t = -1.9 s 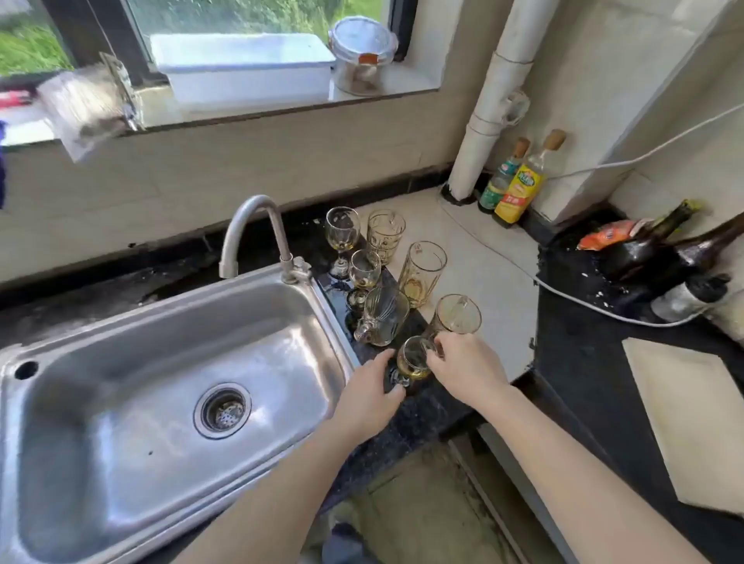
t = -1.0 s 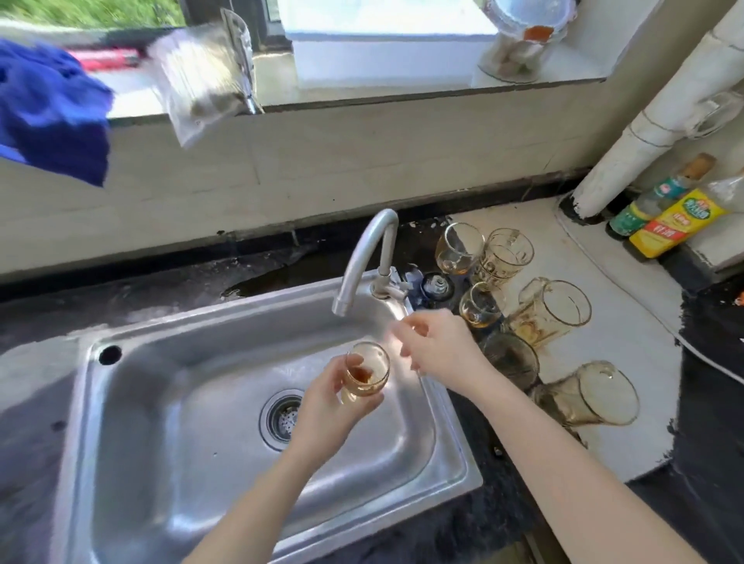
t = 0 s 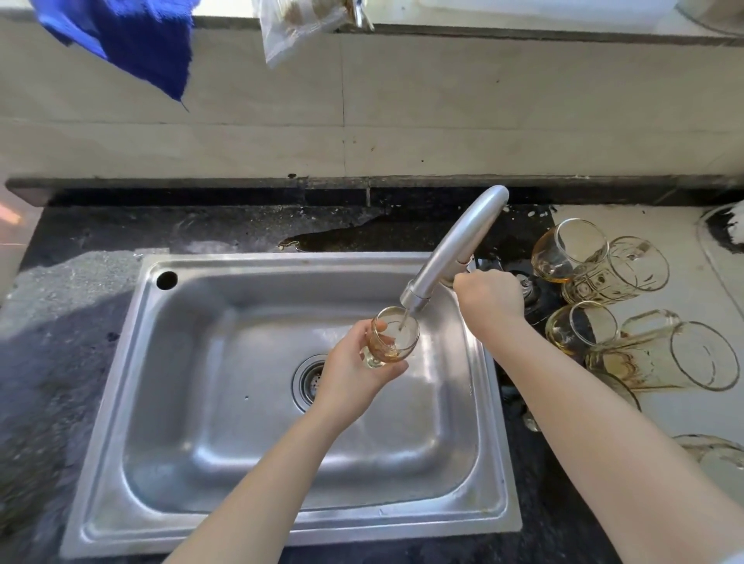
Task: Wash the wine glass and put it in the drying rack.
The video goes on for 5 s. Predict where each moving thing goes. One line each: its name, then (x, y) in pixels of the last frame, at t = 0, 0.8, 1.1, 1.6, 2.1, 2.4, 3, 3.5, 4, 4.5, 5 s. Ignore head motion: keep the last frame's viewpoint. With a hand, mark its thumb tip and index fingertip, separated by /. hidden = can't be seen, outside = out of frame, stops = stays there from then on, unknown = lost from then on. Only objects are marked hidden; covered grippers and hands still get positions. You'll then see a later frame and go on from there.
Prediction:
small stemmed wine glass: (389, 337) (388, 344) (401, 339) (381, 341) (386, 340) (381, 332) (385, 331) (392, 335) (416, 344) (392, 338) (383, 322)
left hand: (404, 365)/(391, 331) (403, 373)/(396, 343) (414, 374)/(409, 342) (390, 372)/(394, 345) (383, 362)/(384, 381) (373, 345)/(382, 368) (370, 337)/(376, 365) (386, 299)/(384, 329) (444, 289)/(417, 317) (389, 344)/(387, 352) (355, 333)/(360, 361)
right hand: (479, 290)/(466, 284) (373, 372)/(389, 329) (389, 363)/(402, 322) (374, 352)/(389, 321) (393, 316)/(393, 328) (380, 291)/(384, 309) (383, 292)/(389, 298) (411, 306)/(396, 310) (417, 322)/(399, 326) (412, 293)/(400, 303) (380, 290)/(385, 293)

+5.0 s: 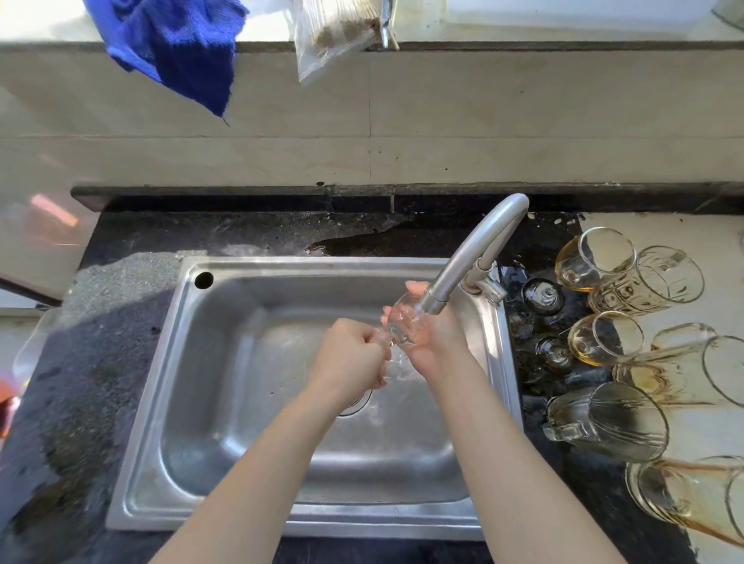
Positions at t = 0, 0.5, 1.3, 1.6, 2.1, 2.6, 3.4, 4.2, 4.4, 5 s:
small stemmed wine glass: (402, 326) (394, 338) (405, 337) (409, 334) (414, 332) (421, 337) (410, 337) (419, 372) (421, 376) (440, 391)
left hand: (375, 335)/(380, 362) (396, 350)/(398, 369) (387, 354)/(381, 379) (405, 350)/(415, 369) (423, 336)/(427, 336) (427, 340)/(446, 328) (426, 339)/(427, 342) (427, 344)/(422, 359) (433, 350)/(432, 362) (366, 374)/(374, 379)
right hand: (401, 295)/(405, 297) (414, 283)/(405, 288) (398, 283)/(406, 317) (424, 290)/(419, 307) (462, 314)/(458, 315) (499, 307)/(491, 294) (511, 293)/(505, 284) (409, 403)/(404, 347) (406, 410)/(404, 356) (395, 444)/(421, 396)

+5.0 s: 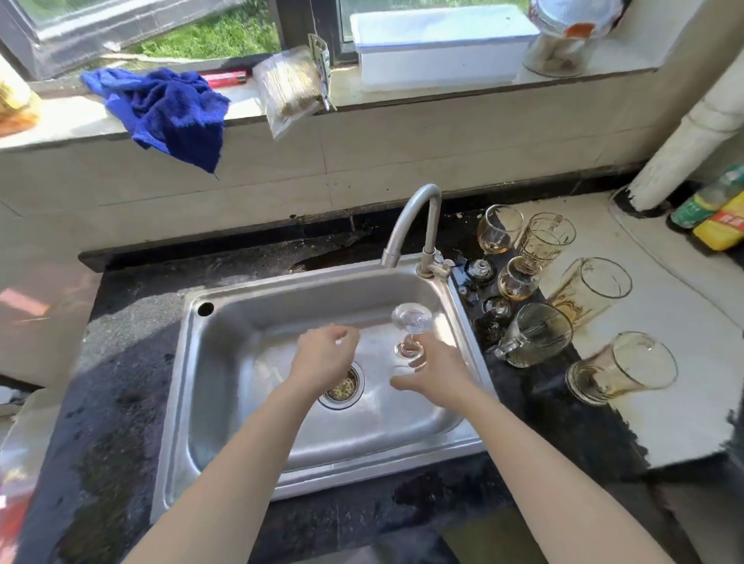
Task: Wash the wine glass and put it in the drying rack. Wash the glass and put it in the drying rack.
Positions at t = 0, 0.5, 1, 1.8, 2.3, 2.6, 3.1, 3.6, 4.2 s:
small stemmed wine glass: (412, 335) (592, 475) hidden hidden hidden hidden hidden hidden hidden
left hand: (355, 329)/(362, 338) (475, 403)/(496, 397) unknown
right hand: (386, 379)/(399, 345) (518, 488)/(546, 461) outside unknown

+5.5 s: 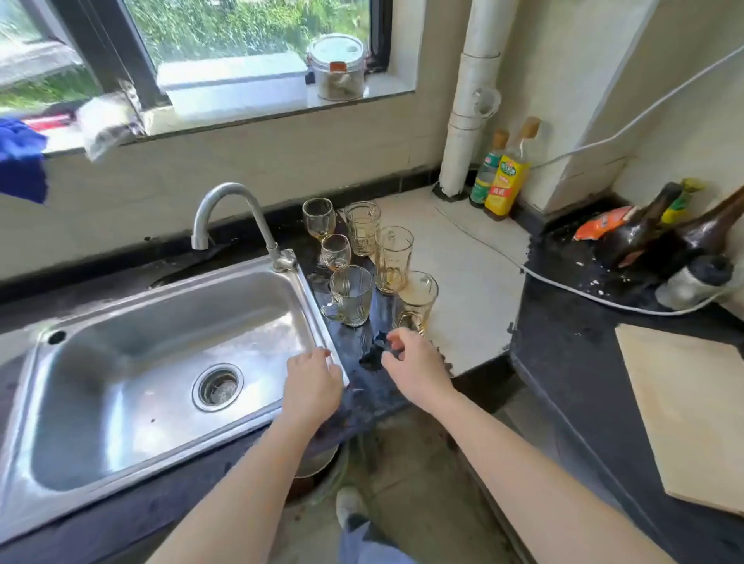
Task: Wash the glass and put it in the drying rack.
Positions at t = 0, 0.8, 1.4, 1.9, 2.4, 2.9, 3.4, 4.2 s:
ribbed glass mug with handle: (350, 295) (302, 276) (208, 298) (209, 290) (203, 285) (205, 301) (213, 301) (212, 311)
left hand: (331, 361)/(327, 350) (295, 298)/(304, 309) (207, 313)/(218, 323) (209, 310)/(212, 316) (208, 307)/(206, 314) (206, 319)/(208, 330) (214, 332)/(209, 339) (210, 332)/(216, 338)
right hand: (384, 348)/(387, 333) (335, 283)/(330, 300) (279, 259)/(288, 255) (287, 254)/(287, 254) (287, 263)/(279, 265) (232, 294)/(242, 308) (243, 299)/(249, 308) (240, 302)/(249, 318)

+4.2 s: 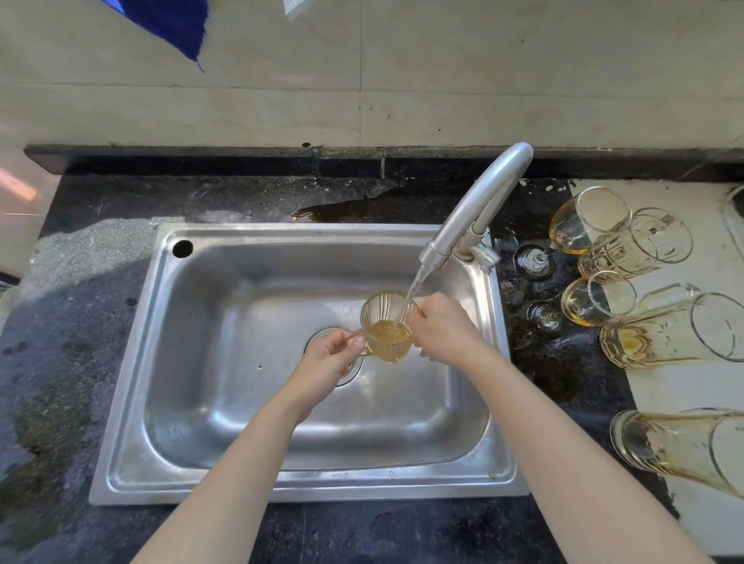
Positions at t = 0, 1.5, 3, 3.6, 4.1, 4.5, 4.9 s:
ribbed glass mug with handle: (387, 327) (387, 333) (378, 288) (379, 294) (373, 292) (384, 297) (398, 307)
left hand: (364, 335)/(368, 342) (364, 293)/(368, 325) (344, 296)/(365, 301) (352, 261)/(358, 290) (347, 260)/(351, 284) (382, 290)/(396, 300) (372, 256)/(401, 270)
right hand: (416, 309)/(419, 336) (415, 278)/(408, 317) (419, 264)/(408, 293) (392, 267)/(400, 279) (378, 257)/(394, 274) (428, 265)/(414, 304) (433, 293)/(441, 313)

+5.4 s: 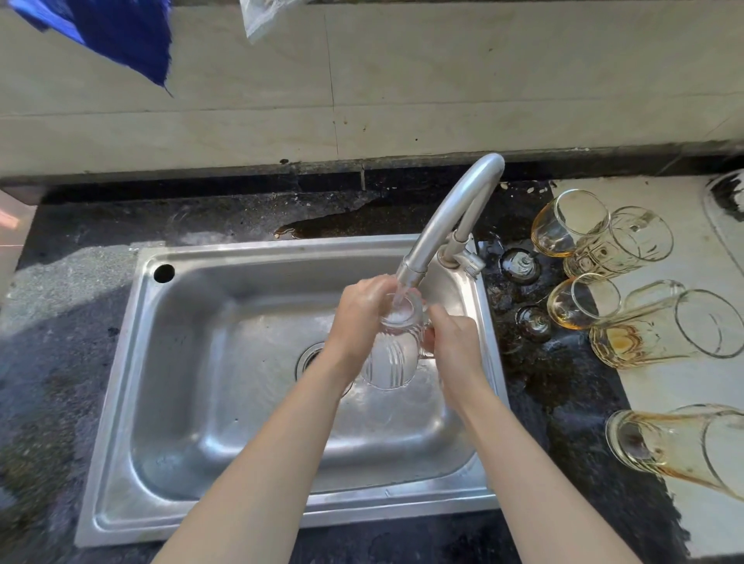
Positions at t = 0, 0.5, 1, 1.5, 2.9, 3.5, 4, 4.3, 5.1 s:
ribbed glass mug with handle: (394, 338) (391, 313) (384, 324) (376, 317) (380, 335) (391, 330) (391, 337) (402, 342) (412, 365)
left hand: (399, 283)/(416, 296) (400, 277)/(380, 263) (398, 302)/(405, 305) (335, 270)/(340, 311) (410, 336)/(374, 295) (415, 363)/(384, 299) (416, 341)/(379, 303) (383, 314)/(391, 332) (360, 334)/(366, 324)
right hand: (424, 311)/(438, 332) (420, 301)/(432, 322) (404, 289)/(447, 315) (381, 291)/(375, 302) (414, 317)/(405, 317) (469, 292)/(469, 269) (487, 257)/(482, 251) (448, 295)/(455, 286) (425, 342)/(454, 328)

